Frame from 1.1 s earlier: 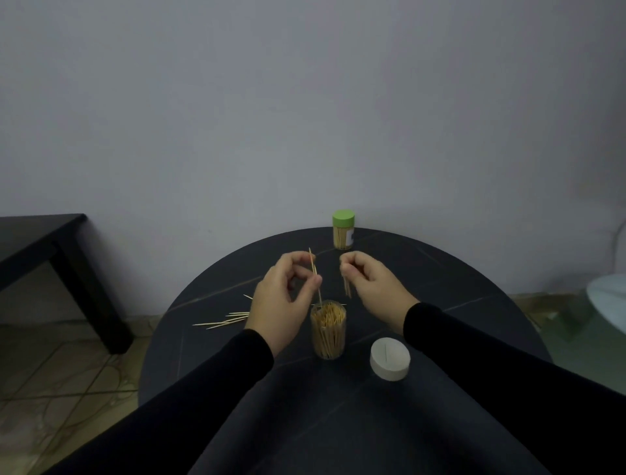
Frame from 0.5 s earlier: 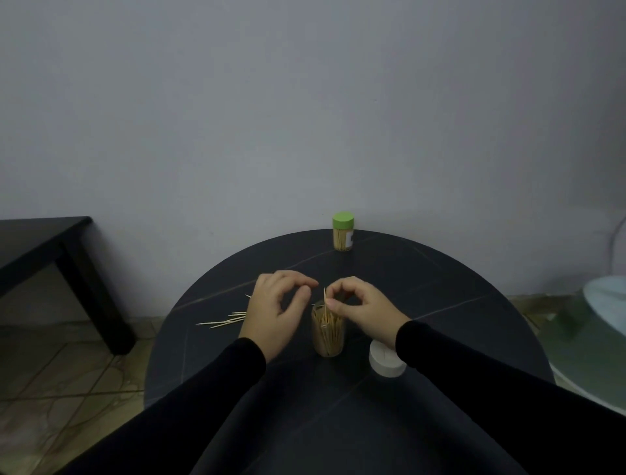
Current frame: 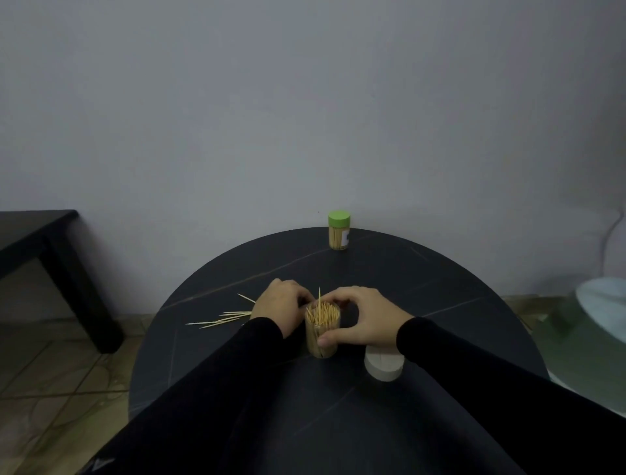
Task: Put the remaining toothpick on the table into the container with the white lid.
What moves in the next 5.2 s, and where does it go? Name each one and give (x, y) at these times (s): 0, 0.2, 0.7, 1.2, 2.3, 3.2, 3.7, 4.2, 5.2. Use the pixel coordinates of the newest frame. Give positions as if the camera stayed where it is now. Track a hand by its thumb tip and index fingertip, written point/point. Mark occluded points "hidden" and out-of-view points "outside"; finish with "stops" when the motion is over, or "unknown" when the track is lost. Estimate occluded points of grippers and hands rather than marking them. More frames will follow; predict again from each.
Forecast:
clear toothpick container: (323, 331) (325, 326) (318, 318) (318, 315) (286, 319) (291, 319) (303, 317) (314, 313) (318, 313)
bunch of toothpicks: (225, 318) (225, 318) (225, 318) (225, 318) (252, 311) (265, 311) (280, 311) (295, 312) (315, 293)
left hand: (310, 301)/(315, 296) (310, 293)/(310, 291) (318, 290)/(325, 288) (322, 324)/(327, 293) (244, 302)/(251, 279) (258, 308)/(255, 312) (267, 299)/(269, 304) (282, 301)/(282, 303) (307, 285)/(311, 252)
right hand: (315, 339)/(311, 304) (316, 335)/(313, 303) (305, 325)/(309, 300) (307, 320)/(309, 298) (272, 325)/(281, 297) (276, 325)/(287, 294) (291, 321)/(301, 291) (300, 318)/(310, 290) (304, 317)/(311, 293)

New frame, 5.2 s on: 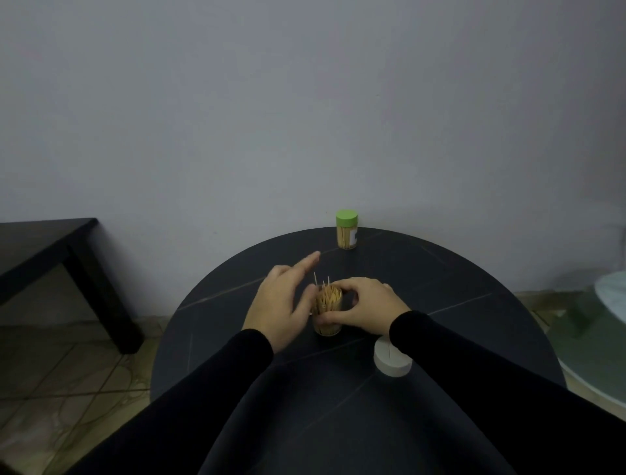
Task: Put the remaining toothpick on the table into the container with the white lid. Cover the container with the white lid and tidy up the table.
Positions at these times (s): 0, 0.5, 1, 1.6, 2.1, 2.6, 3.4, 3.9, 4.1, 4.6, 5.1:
clear toothpick container: (327, 310) (328, 311) (331, 306) (338, 304) (339, 304) (367, 289) (362, 304) (362, 303) (361, 301) (320, 247) (320, 222)
white lid: (392, 357) (392, 357) (392, 357) (392, 357) (392, 357) (391, 354) (358, 280) (360, 281) (359, 282) (319, 234) (320, 212)
green-lidded toothpick container: (346, 230) (346, 230) (346, 230) (346, 230) (346, 230) (346, 230) (346, 230) (346, 230) (346, 230) (346, 227) (340, 217)
single toothpick: hidden hidden (308, 315) (320, 259) hidden hidden hidden hidden hidden hidden hidden
left hand: (315, 284)/(318, 251) (327, 297)/(333, 277) (299, 309)/(298, 310) (319, 259)/(322, 253) (335, 288)/(339, 284) (394, 365)/(397, 327) (370, 285)/(361, 262) (376, 293)/(364, 263) (374, 305)/(356, 259) (330, 247)/(310, 228) (329, 221)/(313, 214)
right hand: (314, 315)/(320, 291) (315, 313)/(320, 291) (318, 311)/(326, 289) (324, 309)/(332, 287) (325, 308)/(331, 290) (358, 300)/(364, 277) (356, 305)/(357, 290) (361, 307)/(361, 293) (361, 316)/(358, 291) (346, 233)/(352, 223) (329, 224)/(342, 221)

